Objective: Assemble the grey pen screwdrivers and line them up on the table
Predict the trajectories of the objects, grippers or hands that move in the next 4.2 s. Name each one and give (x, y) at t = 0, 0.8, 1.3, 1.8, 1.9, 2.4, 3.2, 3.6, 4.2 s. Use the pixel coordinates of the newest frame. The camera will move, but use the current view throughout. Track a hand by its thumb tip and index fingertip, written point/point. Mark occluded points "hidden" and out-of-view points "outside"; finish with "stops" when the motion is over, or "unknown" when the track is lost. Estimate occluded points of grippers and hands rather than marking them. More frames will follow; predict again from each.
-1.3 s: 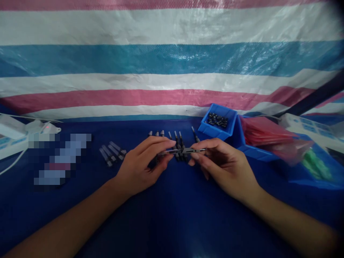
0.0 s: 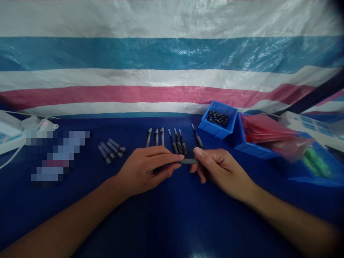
grey pen screwdriver: (176, 161) (172, 153) (171, 152) (169, 150) (170, 152) (150, 140) (137, 148) stops
left hand: (176, 164)/(187, 159) (174, 159)/(177, 151) (174, 157)/(175, 149) (174, 156)/(174, 147) (174, 155)/(175, 148) (154, 128)/(148, 110) (152, 132)/(150, 120) (151, 126)/(149, 120) (154, 127)/(148, 123)
right hand: (192, 148)/(191, 175) (192, 150)/(192, 160) (194, 146)/(189, 165) (189, 151)/(190, 167) (190, 151)/(188, 170) (191, 150)/(181, 166) (188, 153)/(182, 170) stops

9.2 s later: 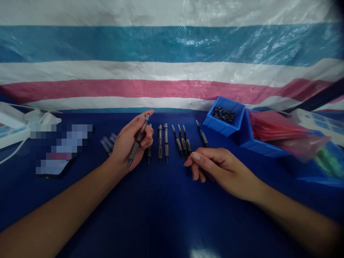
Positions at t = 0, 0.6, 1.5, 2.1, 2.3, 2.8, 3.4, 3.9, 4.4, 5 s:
grey pen screwdriver: (139, 139) (138, 140) (137, 140) (135, 144) (139, 142) (137, 147) (146, 145) (149, 144) stops
left hand: (150, 117)/(155, 111) (148, 115)/(153, 112) (147, 118)/(154, 113) (150, 113)/(153, 113) (153, 115)/(152, 111) (152, 115)/(150, 118) (145, 121)/(148, 111) (150, 124)/(153, 112) (141, 119)/(134, 122) (141, 127)/(132, 133)
right hand: (188, 154)/(184, 168) (189, 154)/(184, 168) (188, 154)/(184, 168) (188, 155)/(184, 169) (188, 156)/(184, 169) (188, 155)/(184, 169) (187, 156)/(184, 169) (191, 153)/(187, 167) (201, 136)/(200, 134) (201, 140)/(196, 133)

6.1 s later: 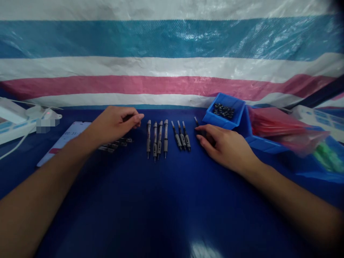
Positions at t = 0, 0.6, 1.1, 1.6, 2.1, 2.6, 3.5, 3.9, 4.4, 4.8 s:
clear pen barrel with dark end: (123, 139) (127, 134) (125, 135) (128, 119) (144, 113) (147, 122) (152, 115) (155, 116) (151, 118) (146, 120)
grey pen grip section with inner shaft: (200, 128) (198, 127) (196, 127) (195, 126) (181, 138) (176, 139) (186, 132) (189, 130) (188, 129) (198, 121)
left hand: (143, 116)/(137, 127) (132, 144)/(137, 137) (129, 145)/(135, 138) (134, 124)/(136, 122) (147, 118)/(153, 103) (146, 111)/(151, 108) (151, 112)/(150, 111) (153, 117)/(148, 112) (149, 109)/(143, 114) (149, 115)/(146, 114)
right hand: (199, 137)/(195, 130) (201, 135)/(198, 125) (201, 134)/(197, 123) (202, 134)/(198, 120) (199, 146)/(193, 127) (199, 146)/(192, 128) (202, 135)/(202, 132) (212, 117)/(215, 145) (204, 134)/(205, 127) (213, 119)/(206, 137)

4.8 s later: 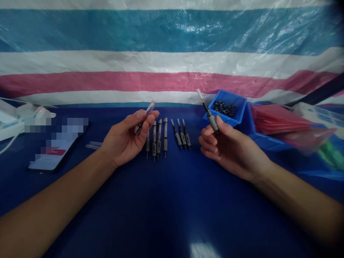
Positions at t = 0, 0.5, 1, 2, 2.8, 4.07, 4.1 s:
clear pen barrel with dark end: (145, 118) (146, 123) (150, 130) (155, 129) (162, 140) (163, 143) (163, 144)
grey pen grip section with inner shaft: (209, 114) (212, 122) (209, 110) (191, 127) (184, 142) stops
left hand: (147, 112)/(145, 111) (151, 117)/(155, 101) (158, 118)/(162, 114) (164, 133)/(166, 127) (169, 145)/(177, 136) (171, 147)/(179, 139) (172, 148)/(179, 140)
right hand: (216, 116)/(208, 135) (206, 133)/(209, 125) (215, 116)/(202, 125) (206, 128)/(202, 126) (195, 148)/(189, 145) (193, 147)/(192, 149) (193, 147)/(193, 152)

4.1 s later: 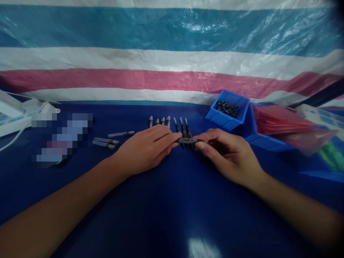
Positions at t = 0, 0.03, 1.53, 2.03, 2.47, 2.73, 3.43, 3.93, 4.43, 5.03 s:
clear pen barrel with dark end: (167, 140) (167, 141) (166, 137) (168, 142) (169, 142) (168, 139) (169, 140) (170, 141) (169, 134) (166, 128)
grey pen grip section with inner shaft: (188, 141) (188, 142) (188, 141) (193, 143) (191, 143) (191, 136) (191, 138) (191, 140) (196, 135) (198, 130)
left hand: (174, 145)/(182, 137) (175, 145)/(183, 138) (177, 141)/(175, 135) (176, 145)/(183, 140) (174, 144)/(187, 140) (174, 140)/(185, 135) (173, 142)/(187, 136) (171, 142)/(188, 138) (176, 139)/(180, 128) (174, 132)/(174, 127)
right hand: (196, 145)/(195, 147) (196, 145)/(196, 150) (193, 148)/(193, 148) (199, 140)/(201, 158) (199, 140)/(193, 141) (199, 139)/(196, 132) (197, 140)/(195, 136) (197, 144)/(193, 132) (203, 130)/(203, 147) (204, 127)/(201, 137)

